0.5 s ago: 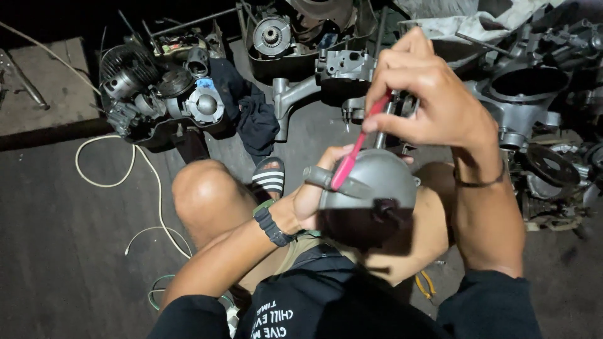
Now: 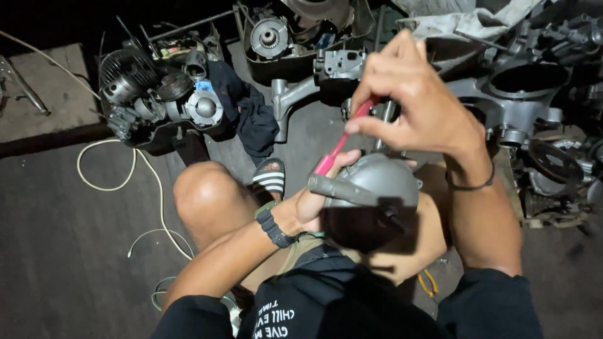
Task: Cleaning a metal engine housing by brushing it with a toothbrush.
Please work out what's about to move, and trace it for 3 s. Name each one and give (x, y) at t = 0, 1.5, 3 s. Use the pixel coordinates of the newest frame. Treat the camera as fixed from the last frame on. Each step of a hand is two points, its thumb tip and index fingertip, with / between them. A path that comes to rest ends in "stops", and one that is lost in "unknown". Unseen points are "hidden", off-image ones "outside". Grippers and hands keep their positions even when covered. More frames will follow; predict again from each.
pink toothbrush: (343, 140) (389, 119) (366, 145)
round gray metal engine housing: (370, 200) (337, 153) (349, 161)
left hand: (354, 156)/(397, 167) (296, 119)/(346, 98) (314, 138)/(361, 115)
right hand: (345, 129)/(362, 117) (388, 119)/(422, 100) (361, 153)/(390, 116)

